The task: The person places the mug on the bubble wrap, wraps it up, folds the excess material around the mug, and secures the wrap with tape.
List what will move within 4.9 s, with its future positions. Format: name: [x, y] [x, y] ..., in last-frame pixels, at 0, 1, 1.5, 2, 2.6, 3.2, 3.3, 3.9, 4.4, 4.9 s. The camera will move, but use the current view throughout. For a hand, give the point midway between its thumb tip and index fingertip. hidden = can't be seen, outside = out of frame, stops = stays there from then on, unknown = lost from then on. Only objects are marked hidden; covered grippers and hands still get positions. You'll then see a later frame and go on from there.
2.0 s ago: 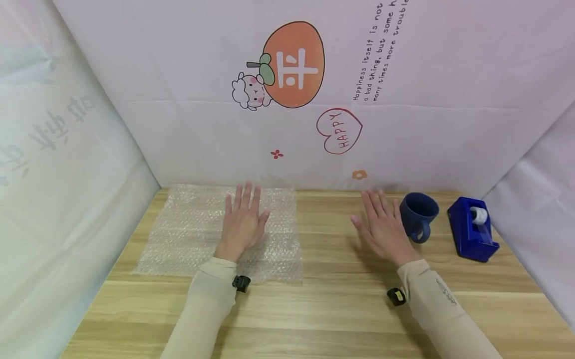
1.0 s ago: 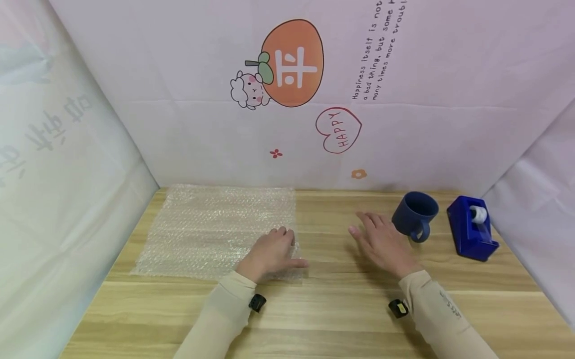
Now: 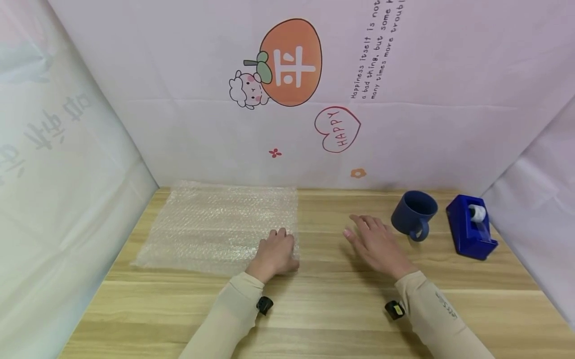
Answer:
clear bubble wrap sheet: [225, 228] [248, 239] [249, 238] [249, 238] [268, 243] [307, 239] [311, 239] [317, 238] stops
left hand: [300, 259] [328, 263] [301, 247] [279, 237] [267, 232] [259, 224] [258, 223] [271, 232] [276, 243] [279, 249]
right hand: [354, 223] [347, 231] [329, 240] [320, 244] [341, 243] [379, 241] [383, 241] [391, 238] [399, 231] [429, 216]

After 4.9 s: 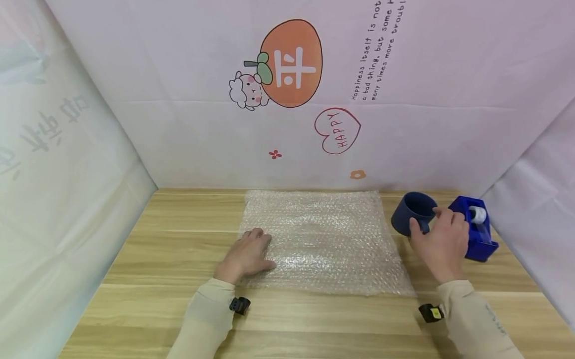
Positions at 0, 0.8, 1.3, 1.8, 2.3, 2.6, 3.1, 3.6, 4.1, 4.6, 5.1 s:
dark blue mug: [414, 212] [413, 214] [413, 213] [398, 201] [359, 210] [339, 216] [318, 225] stops
right hand: [429, 217] [423, 227] [424, 224] [409, 215] [372, 225] [352, 232] [331, 240] [326, 243] [323, 244] stops

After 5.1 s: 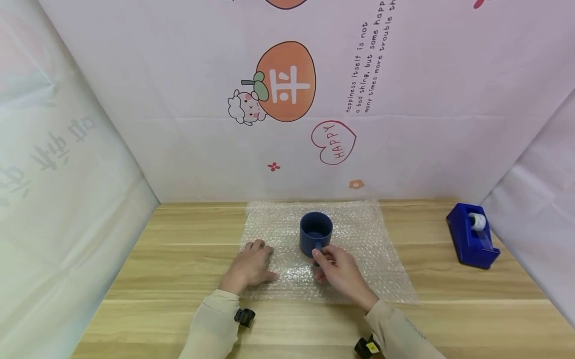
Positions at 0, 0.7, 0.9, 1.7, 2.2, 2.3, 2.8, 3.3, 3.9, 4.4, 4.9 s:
clear bubble wrap sheet: [319, 253] [319, 253] [319, 253] [318, 251] [308, 252] [308, 252] [298, 251] [295, 250] stops
right hand: [320, 255] [364, 276] [376, 285] [395, 273] [379, 233] [372, 227] [346, 212] [328, 207] [317, 208] [313, 206] [312, 208]

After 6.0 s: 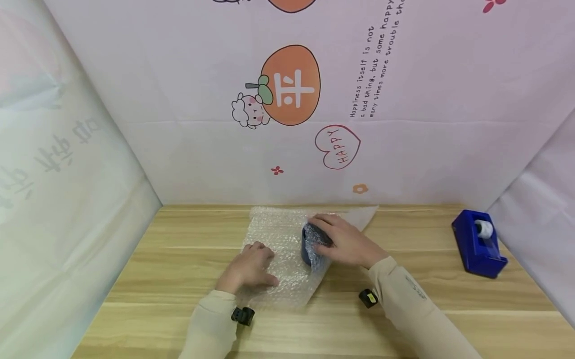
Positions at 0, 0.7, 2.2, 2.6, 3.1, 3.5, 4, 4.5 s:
left hand: [281, 268] [263, 226] [293, 212] [308, 220] [301, 213] [297, 209] [302, 210] [316, 222]

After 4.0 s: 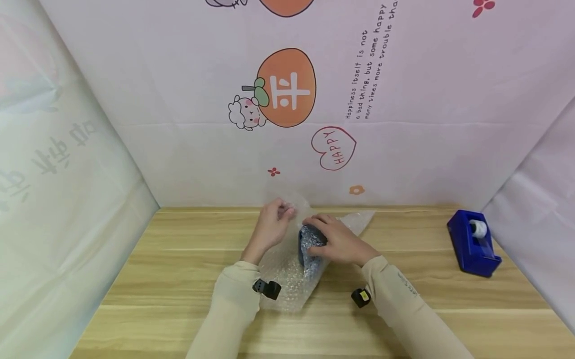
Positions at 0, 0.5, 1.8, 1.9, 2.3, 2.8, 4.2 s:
clear bubble wrap sheet: [296, 256] [305, 255] [314, 250] stops
left hand: [299, 211] [313, 222] [331, 241] [328, 236] [322, 236] stops
right hand: [310, 235] [318, 233] [340, 241] [341, 241] [343, 237] [338, 247] [338, 245]

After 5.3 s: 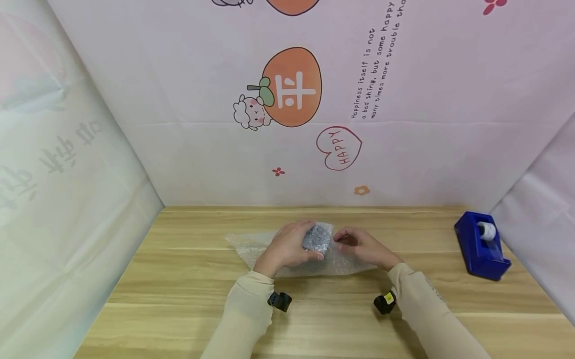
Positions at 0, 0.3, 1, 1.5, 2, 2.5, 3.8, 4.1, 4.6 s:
right hand: [340, 242] [340, 240] [343, 244] [343, 246] [354, 251] [355, 246] [343, 235] [334, 234] [331, 233]

